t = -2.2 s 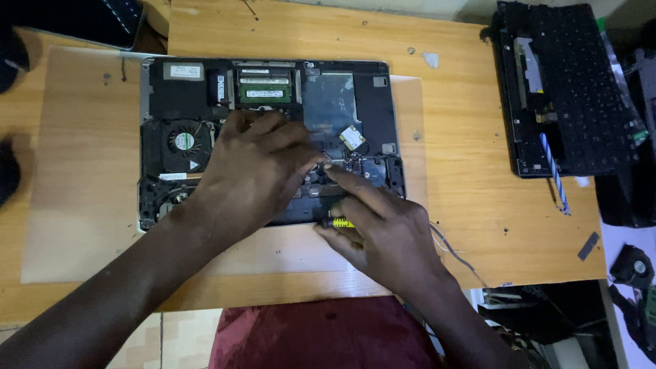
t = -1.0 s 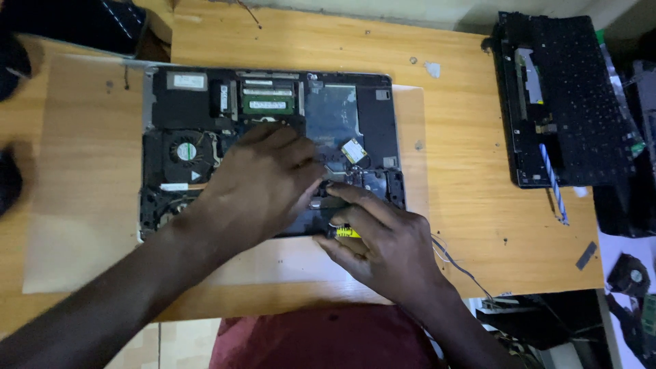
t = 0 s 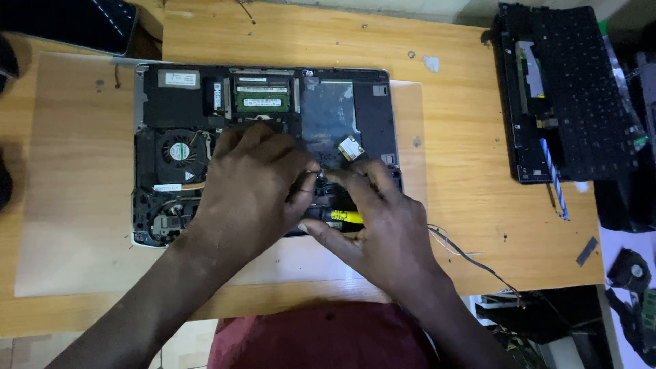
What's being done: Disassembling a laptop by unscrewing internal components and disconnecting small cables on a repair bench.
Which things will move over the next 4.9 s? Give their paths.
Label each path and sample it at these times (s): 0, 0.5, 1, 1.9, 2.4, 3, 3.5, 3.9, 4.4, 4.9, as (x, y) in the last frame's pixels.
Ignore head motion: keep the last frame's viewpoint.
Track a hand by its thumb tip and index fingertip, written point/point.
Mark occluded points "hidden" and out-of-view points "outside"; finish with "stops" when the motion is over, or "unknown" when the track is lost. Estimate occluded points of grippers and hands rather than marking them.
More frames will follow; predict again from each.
yellow and black screwdriver: (344, 216) (341, 195) (346, 191) (338, 210) (329, 232) (325, 239) (353, 205) (346, 171) (344, 171) (364, 150)
left hand: (310, 175)/(306, 167) (313, 174)/(305, 167) (306, 178)/(310, 172) (317, 169)/(322, 166) (308, 172)/(308, 176) (306, 179)/(301, 178) (298, 182)/(296, 178) (305, 173)/(299, 172) (308, 172)/(306, 166) (296, 183)/(295, 175)
right hand: (308, 226)/(327, 173) (307, 221)/(320, 173) (314, 217)/(325, 171) (321, 229)/(328, 186) (305, 240)/(312, 202) (302, 246)/(315, 209) (323, 211)/(330, 181) (339, 175)/(327, 174) (332, 174)/(325, 175) (344, 149)/(333, 148)

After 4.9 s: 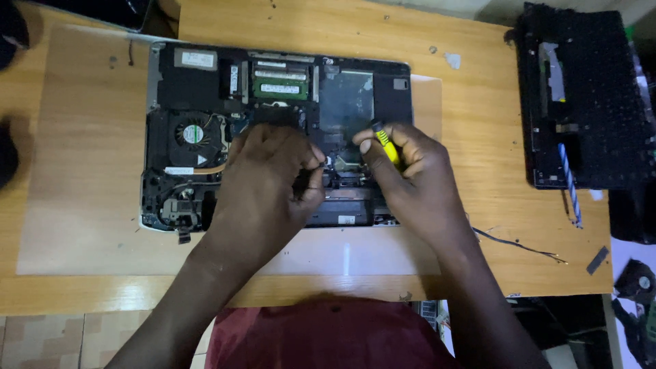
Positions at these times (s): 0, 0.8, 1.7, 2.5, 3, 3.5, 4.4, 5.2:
yellow and black screwdriver: (386, 145) (371, 158) (372, 155) (368, 159) (366, 162) (366, 164) (361, 160) (346, 157)
left hand: (313, 175)/(313, 166) (319, 168)/(317, 155) (317, 166)/(313, 157) (321, 166)/(324, 154) (326, 167)/(324, 154) (325, 163)/(322, 150) (322, 165)/(320, 153) (310, 170)/(310, 155)
right hand: (366, 142)/(353, 141) (341, 162)/(341, 150) (346, 156)/(335, 145) (342, 156)/(359, 173) (337, 161)/(340, 161) (339, 165)/(343, 143) (336, 167)/(339, 162) (344, 167)/(323, 157)

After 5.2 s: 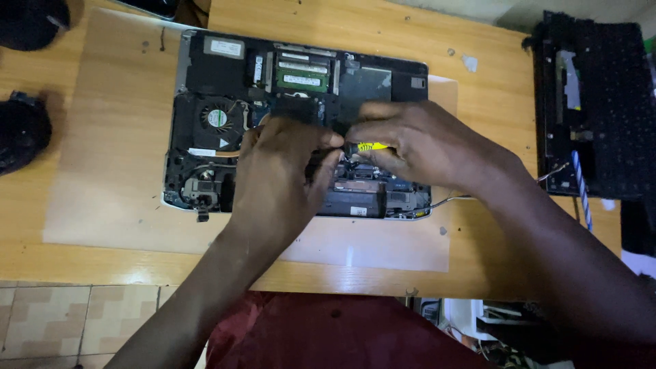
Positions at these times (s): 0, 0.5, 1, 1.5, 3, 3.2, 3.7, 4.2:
yellow and black screwdriver: (369, 147) (371, 148) (368, 154) (369, 155) (381, 141) stops
right hand: (366, 156)/(347, 145) (370, 159)/(352, 142) (383, 155)/(351, 148) (381, 154)/(356, 147) (367, 150)/(358, 138) stops

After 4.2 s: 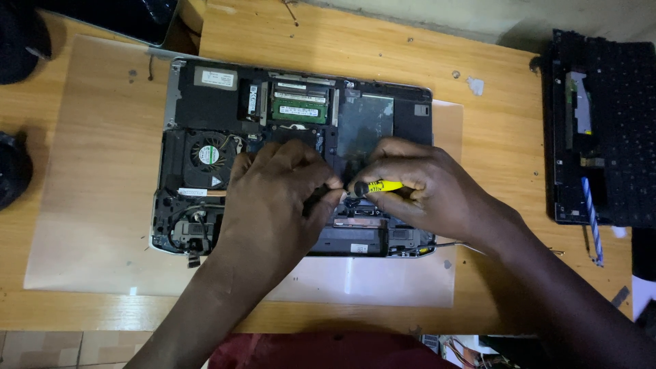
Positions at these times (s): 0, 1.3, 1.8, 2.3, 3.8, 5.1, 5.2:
yellow and black screwdriver: (381, 187) (386, 178) (383, 200) (375, 207) (421, 229) (409, 236) (403, 230)
thin internal cable with small connector: (345, 191) (347, 190) (348, 195) (346, 194) (365, 201) (369, 204) (365, 199)
left hand: (337, 196)/(334, 185) (337, 192)/(334, 187) (336, 193)/(334, 193) (336, 197)/(335, 188) (336, 211)/(347, 189) (358, 220)/(356, 191) (355, 203)/(353, 182)
right hand: (366, 195)/(353, 183) (371, 181)/(368, 181) (379, 202)/(348, 193) (372, 210)/(352, 200) (411, 228)/(389, 201) (390, 230)/(381, 210) (388, 225)/(380, 201)

